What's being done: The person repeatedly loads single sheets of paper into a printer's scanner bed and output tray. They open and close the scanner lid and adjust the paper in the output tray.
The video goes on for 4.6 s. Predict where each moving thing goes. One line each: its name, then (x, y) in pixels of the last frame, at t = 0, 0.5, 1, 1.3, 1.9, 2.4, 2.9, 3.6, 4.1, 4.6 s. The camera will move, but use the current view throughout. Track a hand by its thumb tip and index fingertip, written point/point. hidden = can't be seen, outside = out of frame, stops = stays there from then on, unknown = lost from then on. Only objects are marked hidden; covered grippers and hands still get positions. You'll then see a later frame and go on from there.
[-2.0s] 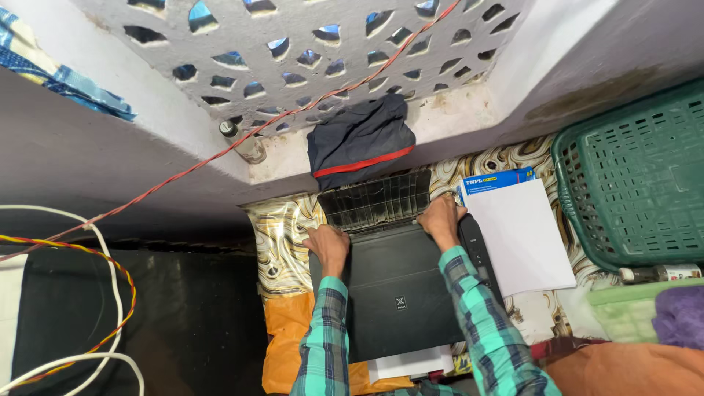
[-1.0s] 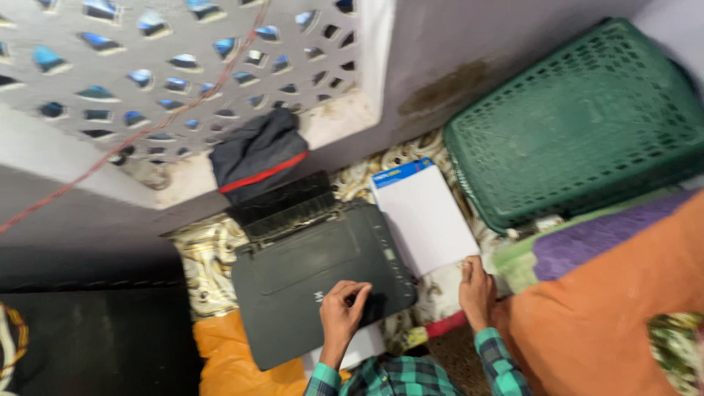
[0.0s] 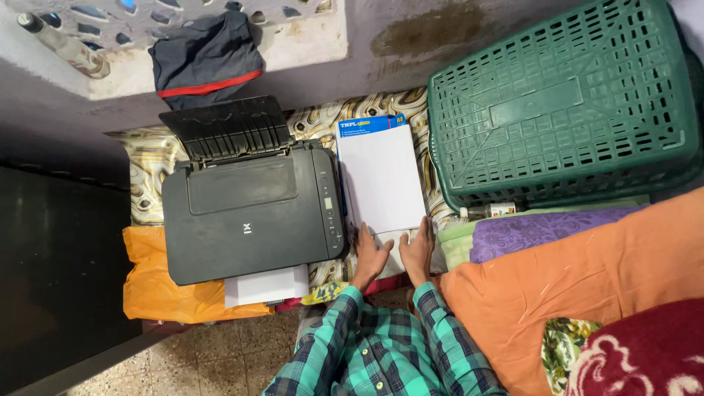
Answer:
white paper sheet: (382, 179) (382, 179) (381, 179) (383, 179) (317, 208) (232, 209) (211, 211) (230, 204) (218, 137) (213, 124)
left hand: (392, 242)/(361, 223) (389, 238)/(363, 223) (389, 239)/(370, 228) (384, 243)/(373, 232) (313, 239)/(307, 210) (123, 250)/(128, 238) (102, 253)/(110, 245) (116, 249)/(111, 225) (120, 151)/(117, 146) (144, 134)/(135, 128)
right hand: (405, 233)/(427, 216) (405, 233)/(424, 215) (410, 227)/(421, 214) (414, 215)/(420, 208) (390, 247)/(360, 227) (234, 244)/(260, 195) (201, 246)/(202, 236) (233, 232)/(238, 225) (232, 149)/(234, 143) (229, 123)/(231, 118)

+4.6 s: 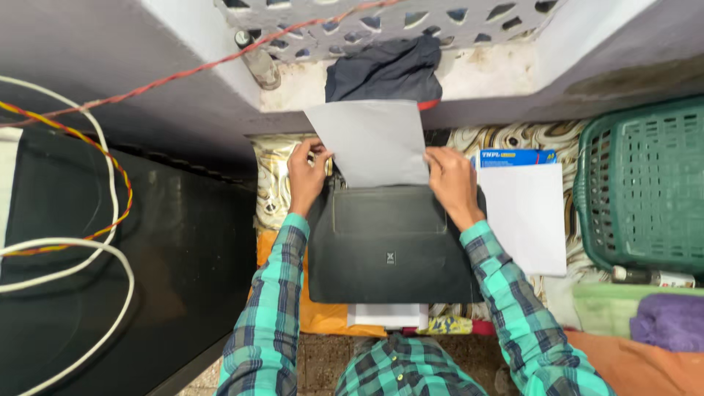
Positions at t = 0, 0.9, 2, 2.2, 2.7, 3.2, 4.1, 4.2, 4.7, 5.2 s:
white paper sheet: (374, 143) (386, 147) (384, 131) stops
white paper sheet: (523, 219) (523, 219) (523, 219) (523, 219) (523, 219) (523, 219) (533, 221) (543, 226) (531, 247) (406, 212)
left hand: (330, 152)/(323, 145) (344, 164)/(334, 154) (434, 292)/(431, 285) (479, 316)/(479, 313) (528, 311)/(514, 286) (537, 296)/(495, 268) (540, 297)/(518, 280) (558, 301)/(535, 275) (552, 285)/(566, 277) (372, 242)/(368, 233)
right hand: (429, 157)/(428, 152) (432, 173)/(433, 168) (500, 304)/(507, 303) (522, 317)/(526, 317) (566, 295)/(573, 285) (547, 276)/(579, 266) (588, 273)/(590, 266) (606, 271)/(607, 262) (642, 316)/(654, 295) (473, 243)/(484, 217)

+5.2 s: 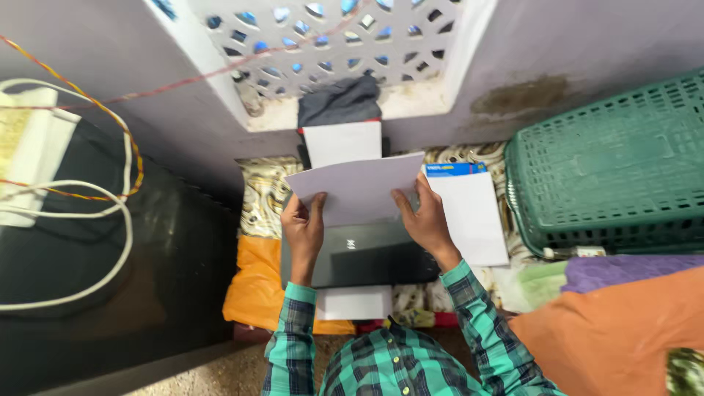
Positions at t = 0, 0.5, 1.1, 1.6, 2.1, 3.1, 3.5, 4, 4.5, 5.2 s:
white paper sheet: (357, 189) (346, 179) (347, 154) (348, 162) (352, 161) (347, 148) stops
left hand: (323, 196)/(321, 193) (299, 176)/(297, 167) (297, 132)/(302, 126) (301, 142)/(302, 136) (308, 146)/(299, 132) (400, 250)/(401, 249) (448, 282)/(444, 281) (479, 276)/(456, 257) (486, 269)/(459, 253) (494, 268)/(471, 252)
right hand: (396, 193)/(404, 174) (375, 195)/(376, 188) (384, 144)/(374, 133) (380, 144)/(378, 139) (383, 152)/(385, 149) (452, 232)/(455, 235) (488, 271)/(485, 268) (507, 269)/(519, 258) (508, 268)/(524, 256) (521, 251)/(522, 249)

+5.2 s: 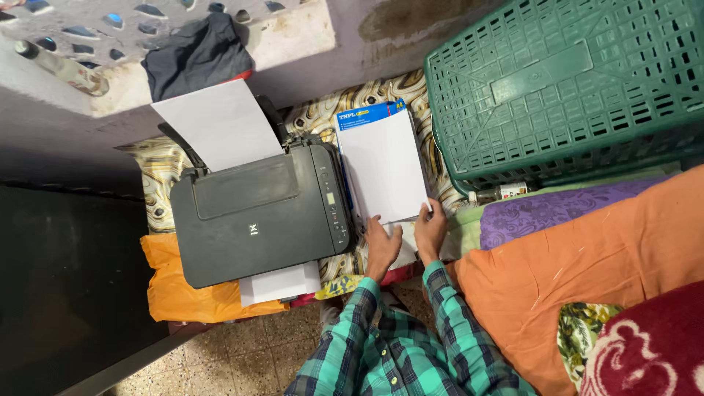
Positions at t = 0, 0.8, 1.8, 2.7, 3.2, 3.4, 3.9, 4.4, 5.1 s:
white paper sheet: (383, 167) (275, 194) (216, 197) (211, 125) (219, 133) (222, 135) (215, 123) stops
left hand: (400, 227)/(378, 213) (201, 204)/(199, 197) (130, 237)/(127, 227) (136, 135)/(132, 132) (149, 143)/(141, 137) (155, 150)/(144, 138) (158, 181)/(161, 174) (245, 242)/(245, 236) (382, 243)/(374, 228)
right hand: (424, 203)/(425, 200) (298, 191)/(331, 147) (229, 210)/(231, 201) (220, 115)/(224, 110) (234, 128)/(240, 123) (242, 135)/(243, 122) (249, 164)/(248, 155) (302, 218)/(306, 215) (412, 227)/(417, 220)

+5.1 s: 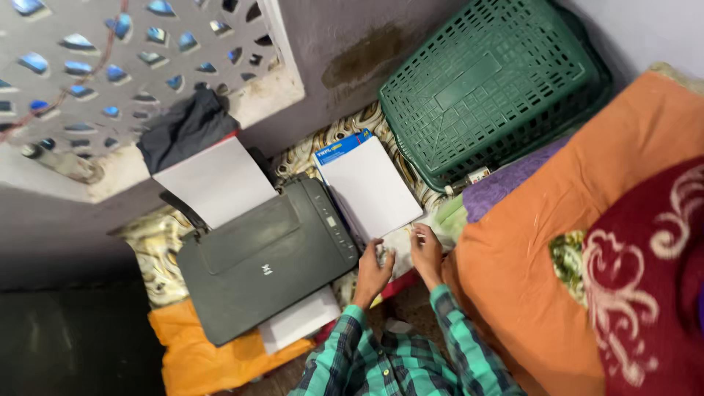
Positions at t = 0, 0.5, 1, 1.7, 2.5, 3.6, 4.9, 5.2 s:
white paper sheet: (371, 189) (371, 189) (371, 189) (371, 189) (373, 185) (222, 222) (201, 207) (192, 181)
left hand: (392, 250)/(380, 240) (395, 240)/(380, 240) (399, 237)/(384, 235) (401, 236)/(387, 235) (389, 236)/(367, 235) (166, 263)/(160, 255) (135, 246)/(132, 240) (137, 209)/(133, 208)
right hand: (412, 232)/(415, 224) (407, 220)/(425, 201) (404, 227)/(418, 205) (406, 228)/(416, 203) (418, 205)/(418, 198) (246, 228)/(251, 222) (228, 206)/(228, 199) (218, 181)/(222, 173)

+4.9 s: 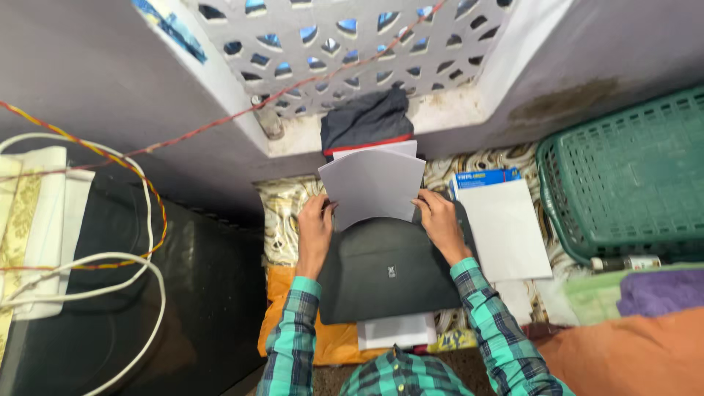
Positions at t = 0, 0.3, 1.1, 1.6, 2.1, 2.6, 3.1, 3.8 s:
white paper sheet: (373, 188) (371, 161) (374, 171) stops
left hand: (331, 206)/(330, 200) (337, 173)/(333, 170) (335, 176)/(331, 169) (341, 190)/(328, 175) (377, 242)/(374, 237) (459, 288)/(454, 287) (527, 304)/(529, 304) (534, 295)/(500, 276)
right hand: (416, 199)/(416, 192) (413, 173)/(417, 166) (412, 175)/(412, 170) (416, 189)/(416, 179) (435, 239)/(436, 230) (503, 280)/(505, 275) (564, 289)/(565, 287) (541, 285)/(571, 269)

